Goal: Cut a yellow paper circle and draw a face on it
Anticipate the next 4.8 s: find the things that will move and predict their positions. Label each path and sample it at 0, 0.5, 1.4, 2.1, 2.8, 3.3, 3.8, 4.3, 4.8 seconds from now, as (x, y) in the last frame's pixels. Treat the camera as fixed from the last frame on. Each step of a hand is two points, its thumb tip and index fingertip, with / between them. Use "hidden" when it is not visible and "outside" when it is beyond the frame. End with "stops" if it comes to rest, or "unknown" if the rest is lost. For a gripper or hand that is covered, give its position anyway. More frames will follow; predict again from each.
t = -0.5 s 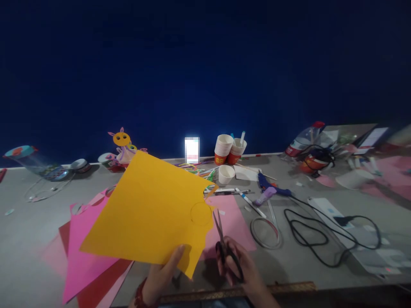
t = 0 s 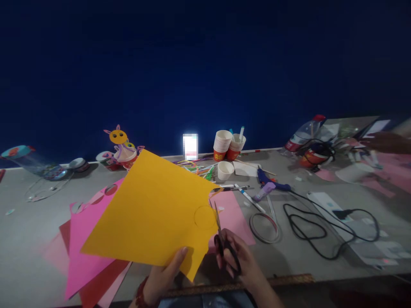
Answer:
yellow paper sheet: (154, 213) (155, 213) (155, 214) (157, 214) (155, 211) (156, 210) (156, 208) (159, 208) (160, 207)
left hand: (187, 249)/(184, 245) (185, 248)/(184, 245) (187, 249)/(187, 246) (186, 249)/(186, 245) (182, 248)/(184, 247) (179, 247)/(180, 243) (175, 247)/(175, 246) (175, 249)/(177, 241) (174, 248)/(176, 239)
right hand: (219, 248)/(220, 248) (220, 247)/(220, 247) (219, 244)/(224, 248) (219, 244)/(223, 248) (218, 246)/(223, 251) (216, 248)/(223, 255) (216, 253)/(228, 257) stops

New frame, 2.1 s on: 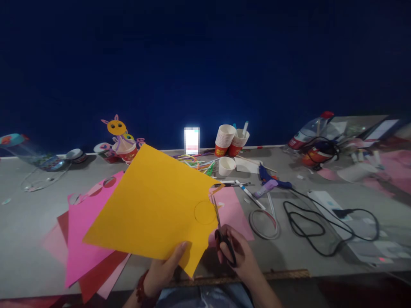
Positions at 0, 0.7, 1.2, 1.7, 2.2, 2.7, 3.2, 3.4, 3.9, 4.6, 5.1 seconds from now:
yellow paper sheet: (156, 208) (155, 205) (156, 204) (155, 202) (158, 203) (160, 202) (165, 199) (166, 199) (169, 199) stops
black-handled scissors: (220, 231) (219, 233) (219, 234) (220, 237) (221, 237) (221, 238) (223, 240) stops
left hand: (185, 243)/(186, 239) (181, 243)/(183, 241) (179, 241)/(180, 237) (174, 242)/(174, 240) (175, 243)/(176, 235) (173, 242)/(175, 233) (173, 241)/(178, 230) (173, 240)/(177, 232) (173, 241)/(178, 233) (171, 239)/(177, 231) (171, 237)/(178, 231)
right hand: (219, 240)/(223, 243) (218, 242)/(223, 247) (216, 243)/(223, 250) (216, 248)/(227, 253) (221, 250)/(226, 252) (219, 250)/(228, 252) (223, 253)/(231, 253) (220, 252)/(233, 254) (220, 257)/(232, 254) (225, 255)/(236, 255) (226, 254)/(237, 254)

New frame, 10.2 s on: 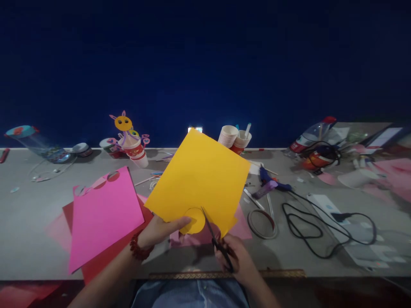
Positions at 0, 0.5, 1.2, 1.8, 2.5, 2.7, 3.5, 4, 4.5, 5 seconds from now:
yellow paper sheet: (198, 182) (196, 184) (204, 178) (217, 184) (217, 184) (218, 184) (217, 185) (218, 186) (221, 188) (224, 193)
left hand: (190, 215)/(191, 206) (196, 214)/(197, 233) (193, 218)/(196, 213) (201, 221)/(204, 218) (202, 220)/(203, 221) (202, 220)/(203, 220) (201, 219)/(200, 220) (201, 220)/(202, 224) (197, 216)/(200, 215) (197, 213)/(201, 219)
right hand: (211, 250)/(219, 253) (214, 248)/(212, 251) (218, 252)/(213, 255) (220, 255)/(216, 249) (218, 250)/(217, 249) (220, 251)/(221, 249) (216, 248)/(218, 249) stops

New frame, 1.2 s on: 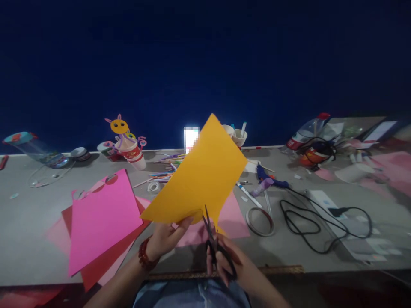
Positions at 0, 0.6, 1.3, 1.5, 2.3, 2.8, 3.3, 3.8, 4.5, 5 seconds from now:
yellow paper sheet: (200, 178) (213, 183) (212, 184) (213, 184) (212, 185) (213, 186) (217, 187) (220, 192) (220, 193) (222, 196)
left hand: (190, 218)/(194, 213) (197, 220)/(201, 217) (198, 220)/(200, 221) (198, 219)/(200, 219) (197, 219)/(197, 220) (197, 219)/(198, 223) (193, 215)/(197, 215) (194, 213)/(198, 219) stops
right hand: (215, 250)/(211, 254) (216, 254)/(213, 248) (214, 249)/(215, 248) (216, 249)/(218, 248) (213, 247)/(215, 248) (212, 247)/(217, 249) stops

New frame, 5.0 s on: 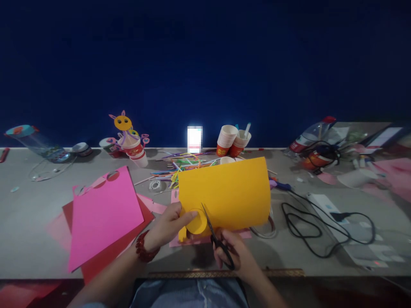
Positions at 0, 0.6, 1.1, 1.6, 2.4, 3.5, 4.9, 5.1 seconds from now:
yellow paper sheet: (225, 197) (227, 197) (228, 198) (231, 199) (232, 201) (238, 205) (244, 210) (240, 206)
left hand: (198, 212)/(199, 218) (198, 207)/(198, 207) (198, 208)/(199, 213) (198, 208)/(199, 214) (198, 208)/(201, 212) (199, 209)/(198, 213) (200, 209)/(200, 216) (199, 209)/(204, 209)
right hand: (214, 247)/(220, 250) (211, 242)/(218, 247) (215, 244)/(214, 243) (212, 243)/(216, 245) (214, 244)/(218, 248) (214, 242)/(216, 247) (218, 241)/(215, 243) (221, 240)/(212, 243)

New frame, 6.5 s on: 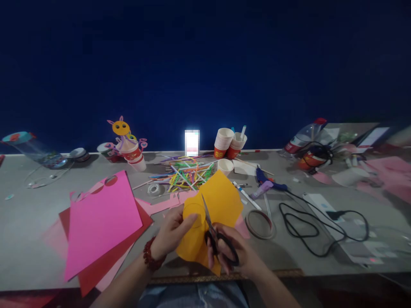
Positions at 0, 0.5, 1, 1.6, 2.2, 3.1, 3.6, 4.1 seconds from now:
yellow paper sheet: (211, 216) (212, 217) (212, 218) (212, 219) (213, 221) (211, 226) (209, 229) (204, 230)
right hand: (216, 240)/(212, 242) (217, 241)/(212, 243) (217, 242)/(213, 244) (217, 239)/(215, 242) (217, 240)/(218, 244) (218, 243)/(223, 244) (214, 241)/(221, 244) (215, 236)/(218, 240)

